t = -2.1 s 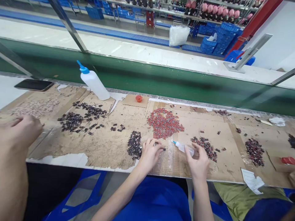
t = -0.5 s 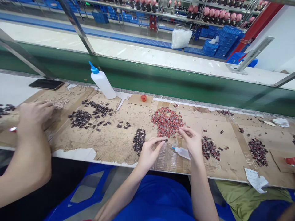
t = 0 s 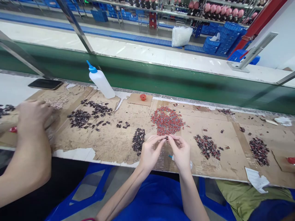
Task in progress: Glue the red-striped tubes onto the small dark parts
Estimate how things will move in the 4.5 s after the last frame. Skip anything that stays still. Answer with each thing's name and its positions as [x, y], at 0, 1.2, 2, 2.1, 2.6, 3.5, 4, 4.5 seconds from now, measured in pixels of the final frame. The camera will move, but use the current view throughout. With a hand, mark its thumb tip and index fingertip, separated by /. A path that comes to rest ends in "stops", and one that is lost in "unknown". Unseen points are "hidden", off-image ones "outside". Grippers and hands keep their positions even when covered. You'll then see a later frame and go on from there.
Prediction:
small glue bottle with blue tip: [181, 161] [181, 161] [187, 155] [190, 150] [192, 143] [181, 141] [181, 141] [186, 140]
small dark part: [166, 138] [165, 130] hidden hidden hidden hidden hidden hidden
red-striped tube: [168, 138] [166, 130] hidden hidden hidden hidden hidden hidden
left hand: [164, 140]/[168, 137] [167, 130]/[167, 130] [143, 130]/[145, 131] [144, 130]/[146, 131] [165, 148]/[167, 141] [163, 146]/[165, 143] [164, 145]/[165, 144] [162, 145]/[167, 145]
right hand: [168, 137]/[168, 136] [166, 130]/[165, 129] [183, 158]/[184, 152] [186, 155]/[187, 149] [189, 142]/[189, 143] [178, 140]/[177, 143] [177, 141]/[177, 143] [188, 137]/[199, 133]

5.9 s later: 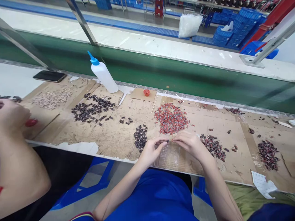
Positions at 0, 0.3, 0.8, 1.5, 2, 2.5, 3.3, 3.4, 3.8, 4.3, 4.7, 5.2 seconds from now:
small glue bottle with blue tip: hidden [192, 140] [192, 140] [192, 140] [192, 140] [192, 139] [198, 146] [194, 146] [185, 143] stops
small dark part: [167, 141] [169, 142] [169, 144] [170, 145] [188, 140] hidden hidden hidden hidden hidden hidden hidden
red-striped tube: [173, 141] [171, 142] [170, 144] [172, 145] [188, 140] hidden hidden hidden hidden hidden hidden hidden
left hand: [166, 142]/[169, 141] [168, 144]/[171, 142] [169, 145]/[171, 143] [170, 147]/[173, 146] [166, 142]/[168, 133] [144, 125]/[148, 127] [165, 145]/[168, 145] [165, 145]/[169, 143] [164, 144]/[168, 139] [164, 144]/[168, 137] [164, 144]/[167, 136] [164, 144]/[167, 139]
right hand: [175, 141]/[172, 142] [174, 144]/[170, 144] [174, 148]/[169, 147] [174, 147]/[171, 146] [191, 142]/[189, 140] [187, 135]/[194, 134] [195, 141]/[192, 142] [193, 141]/[189, 143] [182, 140]/[181, 145] [178, 140]/[177, 145] [179, 140]/[178, 144] [182, 139]/[181, 145]

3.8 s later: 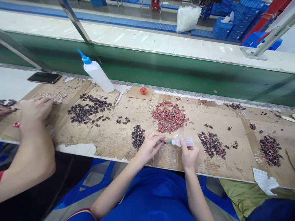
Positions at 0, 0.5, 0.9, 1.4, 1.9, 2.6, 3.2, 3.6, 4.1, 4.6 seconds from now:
small glue bottle with blue tip: [183, 142] [180, 141] [180, 141] [182, 141] [196, 140] [204, 150] stops
small dark part: [165, 142] [165, 142] [165, 142] [165, 142] [165, 141] [171, 141] [171, 139] [170, 140] [174, 141] hidden
left hand: [162, 143]/[167, 137] [163, 143]/[166, 135] [162, 143]/[165, 135] [162, 143]/[165, 138] [159, 131]/[161, 132] [169, 142]/[171, 138] [166, 140]/[170, 140] [168, 140]/[170, 141] [177, 145]/[177, 143] unknown
right hand: [180, 138]/[179, 143] [176, 138]/[176, 143] [177, 138]/[176, 143] [181, 137]/[180, 143] [195, 138]/[202, 136] [176, 142]/[174, 142] [173, 141]/[171, 140] [171, 142]/[170, 141] [180, 143]/[177, 143] unknown

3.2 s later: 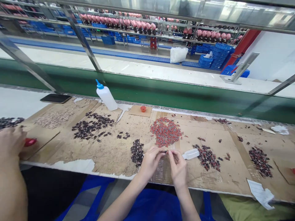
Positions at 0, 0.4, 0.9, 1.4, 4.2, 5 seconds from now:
small dark part: [166, 152] [166, 152] [170, 153] hidden [172, 150] hidden
red-striped tube: [168, 152] [167, 152] [170, 152] hidden [174, 149] hidden
left hand: [162, 152]/[166, 152] [164, 152]/[166, 153] [172, 155]/[172, 154] unknown

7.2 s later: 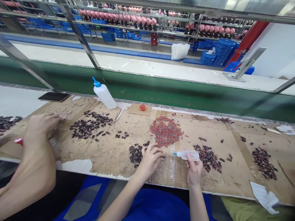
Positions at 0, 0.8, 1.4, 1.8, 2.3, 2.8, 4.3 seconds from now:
small glue bottle with blue tip: [189, 155] [178, 156] [178, 157] [179, 157] [178, 157] [184, 154] [175, 166]
small dark part: [164, 156] [164, 156] [164, 156] [164, 156] [164, 156] [163, 156] [183, 184]
left hand: [162, 157]/[165, 158] [160, 155]/[163, 155] [160, 156]/[163, 155] [161, 157]/[163, 155] [160, 156]/[163, 156] [158, 155]/[163, 155] [178, 181]/[186, 186]
right hand: [186, 153]/[185, 154] [175, 153]/[174, 157] [176, 153]/[174, 158] [176, 154]/[176, 158] [176, 154]/[175, 157] [183, 152]/[187, 150] [179, 134]/[181, 139]

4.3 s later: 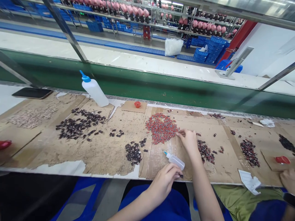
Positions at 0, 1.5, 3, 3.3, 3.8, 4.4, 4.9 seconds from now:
small glue bottle with blue tip: [176, 161] [176, 161] [175, 162] [187, 142] [193, 136] [200, 136] [199, 136]
small dark part: [181, 176] [164, 150] [157, 142] [151, 140] [152, 143] [154, 142] [155, 144]
red-striped tube: [177, 133] [166, 150] [158, 142] [151, 140] [153, 143] [154, 142] [156, 144]
left hand: [177, 174]/[184, 177] [162, 150]/[165, 149] [159, 143]/[157, 140] [151, 142]/[149, 139] [154, 145]/[151, 141] [155, 145]/[153, 142] [158, 146]/[155, 144]
right hand: [176, 130]/[178, 134] [166, 150]/[164, 150] [173, 165]/[175, 160] [184, 148]/[180, 143] [200, 138]/[179, 134] [196, 136]/[180, 137] [196, 136]/[183, 136]

